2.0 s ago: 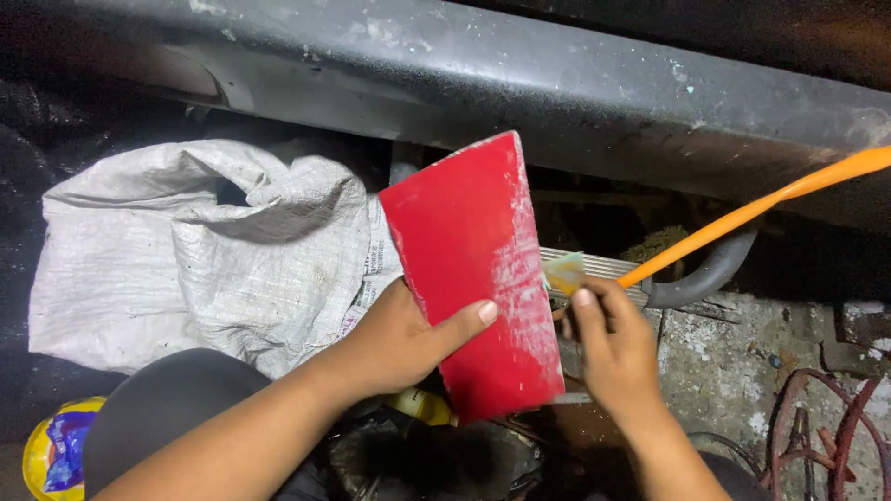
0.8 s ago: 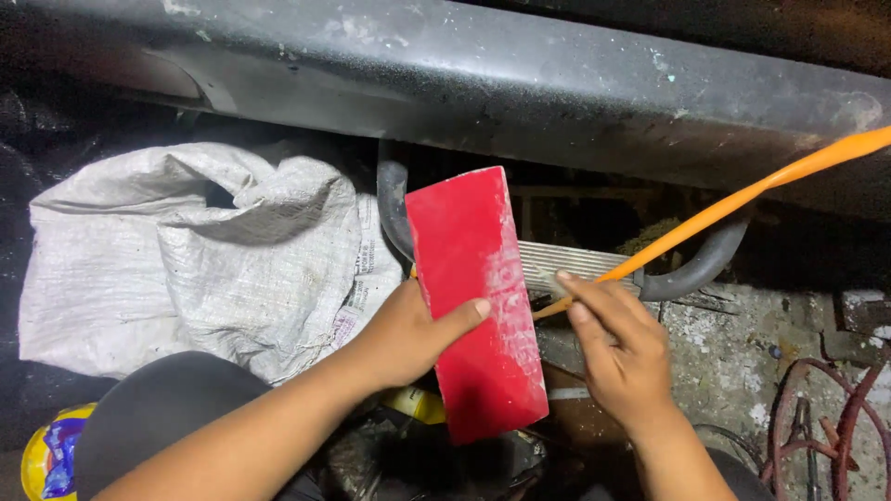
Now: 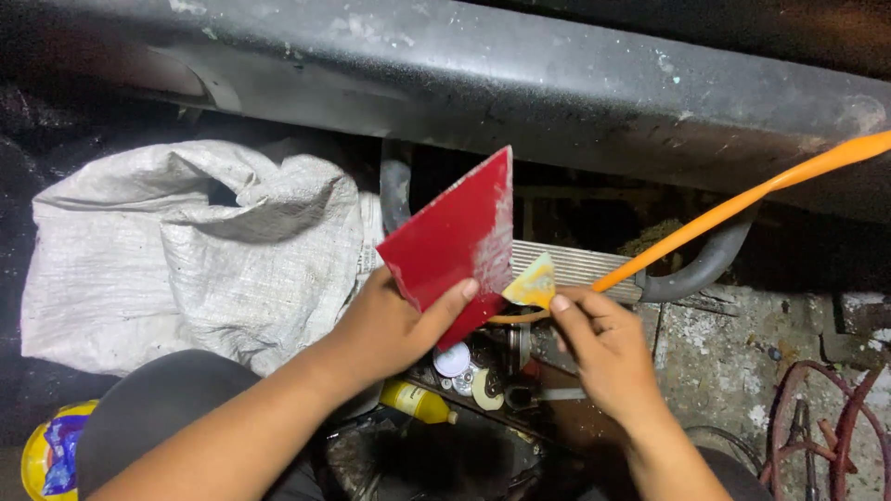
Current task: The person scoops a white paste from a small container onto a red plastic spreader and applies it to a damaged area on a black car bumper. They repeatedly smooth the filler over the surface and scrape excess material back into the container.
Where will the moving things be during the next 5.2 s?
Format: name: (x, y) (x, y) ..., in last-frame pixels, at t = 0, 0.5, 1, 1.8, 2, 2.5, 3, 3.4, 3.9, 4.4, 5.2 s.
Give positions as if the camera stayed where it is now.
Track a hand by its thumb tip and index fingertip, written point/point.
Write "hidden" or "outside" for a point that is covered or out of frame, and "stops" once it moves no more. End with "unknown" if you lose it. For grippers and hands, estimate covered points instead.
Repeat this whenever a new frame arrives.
red plastic spreader board: (457, 248) (501, 275) (464, 286) (474, 257) (509, 276) (463, 279) (456, 262) (479, 273) (486, 264) (470, 272) (444, 249)
small yellow putty knife: (536, 287) (525, 289) (553, 282) (535, 284) (525, 290) (545, 279) (539, 283) (523, 291) (512, 295) (535, 273) (534, 281)
left hand: (473, 290)/(470, 282) (486, 319)/(510, 260) (477, 292)/(478, 296) (481, 302)/(464, 322) (482, 320)/(513, 263) (476, 296)/(466, 318) (468, 285)/(478, 279) (472, 303)/(462, 317) (474, 310)/(457, 318) (475, 308)/(465, 314) (470, 279)/(465, 269)
right hand: (556, 305)/(540, 309) (546, 301)/(528, 302) (576, 309)/(567, 280) (558, 305)/(549, 294) (546, 305)/(529, 303) (569, 301)/(552, 284) (555, 305)/(545, 280) (547, 307)/(533, 298) (540, 312)/(522, 309) (560, 286)/(537, 282) (560, 300)/(544, 288)

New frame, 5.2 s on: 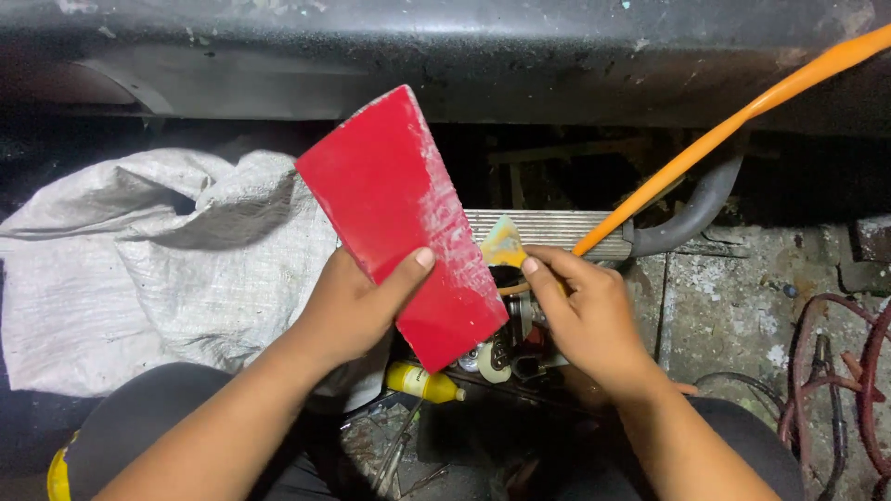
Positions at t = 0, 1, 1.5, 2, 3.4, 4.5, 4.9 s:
red plastic spreader board: (401, 227) (419, 246) (382, 210) (449, 248) (401, 225) stops
small yellow putty knife: (505, 248) (508, 246) (506, 242) (500, 254) (523, 203) outside outside
left hand: (430, 255)/(429, 245) (442, 261)/(441, 278) (410, 241)/(410, 242) (437, 283)/(455, 232) (409, 231)/(420, 231) (410, 221)/(412, 216) (410, 229)/(416, 226)
right hand: (534, 264)/(518, 254) (539, 264)/(521, 243) (538, 261)/(519, 239) (529, 267)/(515, 256) (544, 244)/(530, 207) outside (573, 16)/outside

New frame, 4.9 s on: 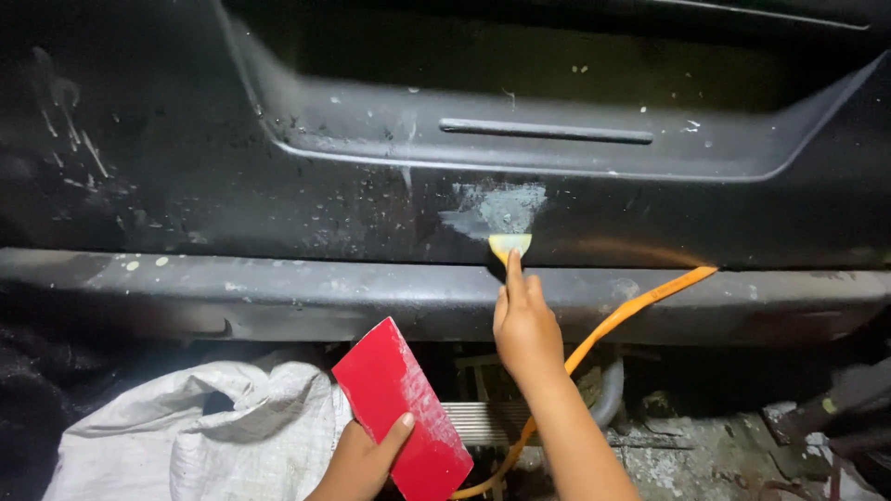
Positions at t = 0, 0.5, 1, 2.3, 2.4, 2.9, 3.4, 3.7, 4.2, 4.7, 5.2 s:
red plastic spreader board: (402, 411) (409, 415) (414, 415) (405, 404) (410, 408) (390, 408) (395, 432) (384, 436) (396, 437) (393, 446) (398, 451)
small yellow putty knife: (510, 249) (519, 233) (511, 230) (491, 415) (480, 451) (467, 461) (474, 477) (464, 477) (464, 491) (457, 491) (456, 493)
left hand: (411, 417)/(413, 417) (418, 419)/(419, 416) (421, 420)/(426, 423) (420, 419)/(415, 431) (421, 437)/(414, 445) (411, 420)/(415, 415) (415, 446)/(418, 446) (410, 445)/(413, 448) (422, 458)/(413, 455) (417, 465)/(417, 474) (422, 471)/(423, 481)
right hand: (501, 294)/(515, 252) (504, 279)/(521, 238) (501, 276)/(518, 232) (514, 442)/(501, 423) (503, 462)/(490, 455) (483, 470)/(477, 474) (489, 486)/(484, 496) (481, 487)/(474, 498) (482, 495)/outside (474, 494)/outside (474, 500)/outside

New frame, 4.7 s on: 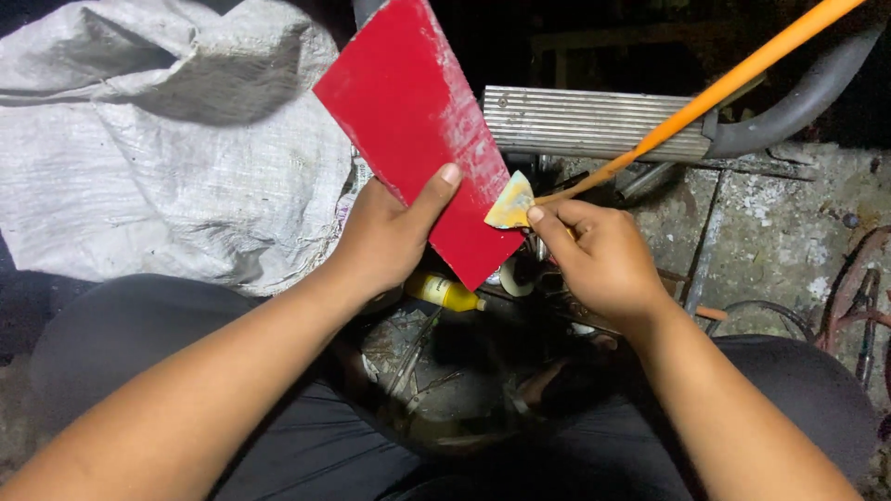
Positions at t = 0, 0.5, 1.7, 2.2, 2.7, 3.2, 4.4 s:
red plastic spreader board: (420, 139) (429, 148) (476, 159) (477, 164) (476, 173) (514, 220) (432, 144)
small yellow putty knife: (514, 206) (512, 208) (519, 198) (523, 192) (525, 190) (604, 115) (541, 154)
left hand: (458, 169)/(458, 180) (465, 178)/(466, 191) (487, 208)/(480, 224) (495, 214)/(487, 231) (495, 218)/(487, 232) (518, 257)/(507, 270) (451, 168)/(465, 159)
right hand: (538, 212)/(526, 225) (538, 219)/(525, 232) (535, 189)/(524, 220) (545, 184)/(535, 218) (546, 184)/(533, 218) (627, 129)/(589, 163) (572, 173)/(558, 140)

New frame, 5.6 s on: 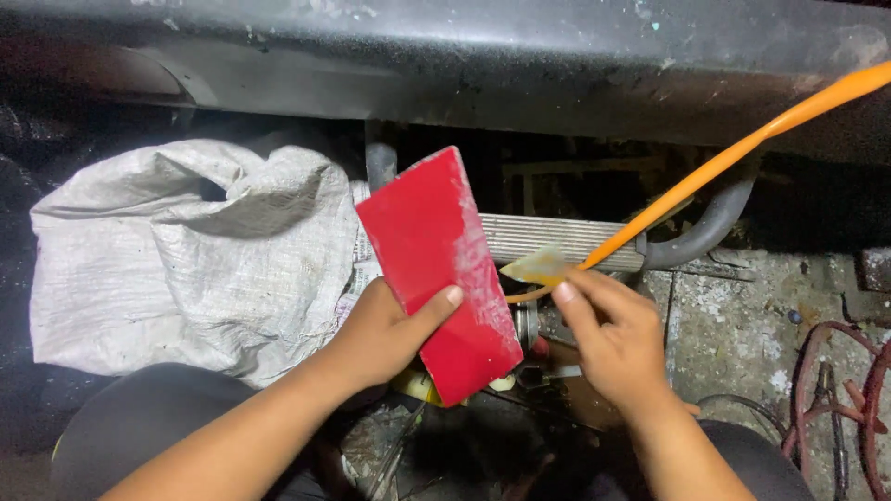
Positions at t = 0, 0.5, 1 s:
red plastic spreader board: (440, 274) (416, 259) (419, 250)
small yellow putty knife: (543, 270) (508, 277) (514, 283)
left hand: (463, 291)/(462, 295) (429, 273)/(434, 256) (441, 290)/(441, 287)
right hand: (558, 284)/(547, 269) (535, 300)/(524, 270) (538, 296)/(526, 298)

